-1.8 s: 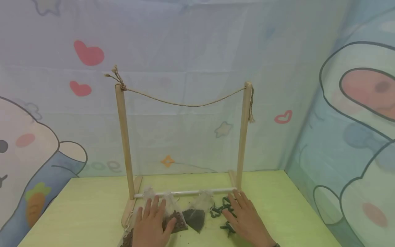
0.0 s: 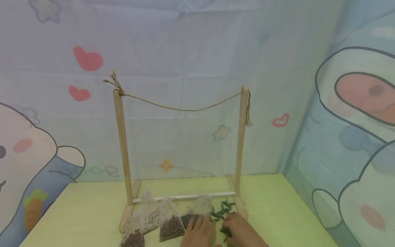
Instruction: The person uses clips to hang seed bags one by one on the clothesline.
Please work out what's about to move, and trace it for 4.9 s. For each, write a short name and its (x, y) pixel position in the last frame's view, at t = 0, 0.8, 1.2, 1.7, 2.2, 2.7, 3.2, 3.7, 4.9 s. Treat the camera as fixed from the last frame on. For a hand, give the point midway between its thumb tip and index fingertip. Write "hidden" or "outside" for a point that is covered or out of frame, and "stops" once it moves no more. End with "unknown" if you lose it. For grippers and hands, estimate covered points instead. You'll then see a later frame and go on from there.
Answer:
mesh bag of black seeds: (195, 211) (195, 211) (195, 211) (195, 211) (206, 209) (204, 214) (203, 213) (211, 187) (225, 143)
green plastic clip: (226, 233) (212, 212) (211, 213) (219, 206) (224, 207) (223, 206) (222, 200) (226, 164) (232, 102)
left hand: (222, 225) (224, 208) (222, 209) (210, 197) (206, 197) (206, 196) (205, 195) (211, 176) (222, 125)
right hand: (230, 228) (218, 203) (218, 202) (224, 195) (227, 197) (227, 197) (229, 188) (236, 157) (240, 99)

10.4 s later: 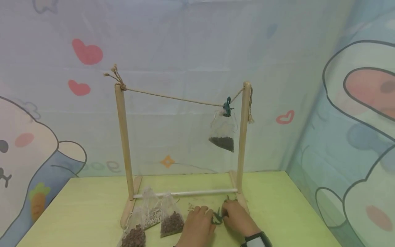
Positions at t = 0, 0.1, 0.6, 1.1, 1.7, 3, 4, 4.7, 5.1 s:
mesh bag of brown seeds: (171, 218) (171, 218) (171, 218) (171, 218) (171, 218) (171, 219) (172, 216) (187, 181) (197, 161)
green plastic clip: (217, 217) (215, 214) (205, 207) (202, 203) (207, 205) (210, 207) (214, 201) (216, 154) (215, 125)
left hand: (217, 212) (216, 209) (211, 201) (210, 197) (211, 199) (174, 193) (185, 194) (194, 165) (204, 142)
right hand: (227, 209) (226, 207) (217, 201) (215, 193) (216, 194) (217, 194) (220, 190) (223, 148) (223, 122)

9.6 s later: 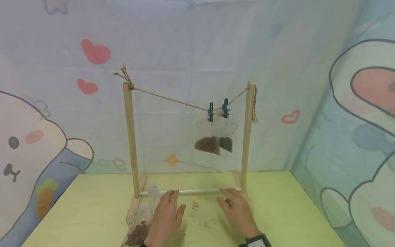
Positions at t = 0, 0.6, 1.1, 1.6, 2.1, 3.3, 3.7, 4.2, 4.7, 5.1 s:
green plastic clip: (237, 219) (237, 219) (237, 219) (237, 219) (236, 218) (211, 215) (209, 215) (215, 234) (209, 238) (209, 216)
left hand: (189, 191) (171, 188) (194, 190) (219, 203) (221, 208) (214, 205) (214, 208) (214, 209) (215, 212) (206, 197)
right hand: (222, 189) (214, 191) (224, 190) (237, 202) (242, 207) (219, 206) (216, 206) (219, 204) (214, 232) (213, 211)

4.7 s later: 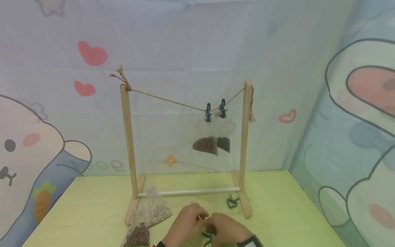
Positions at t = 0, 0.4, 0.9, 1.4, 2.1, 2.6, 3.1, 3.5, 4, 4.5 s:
mesh bag of pale seeds: (157, 209) (157, 209) (157, 209) (157, 209) (159, 209) (160, 209) (160, 210) (161, 208) (170, 201) (183, 172)
green plastic clip: (208, 238) (208, 216) (209, 205) (205, 209) (211, 202) (211, 204) (210, 206) (208, 204) (206, 189) (205, 145)
left hand: (214, 212) (204, 197) (215, 203) (212, 206) (178, 185) (161, 185) (162, 187) (167, 188) (176, 184) (188, 157)
right hand: (213, 232) (212, 211) (212, 200) (213, 197) (216, 192) (218, 192) (218, 194) (215, 193) (215, 180) (213, 141)

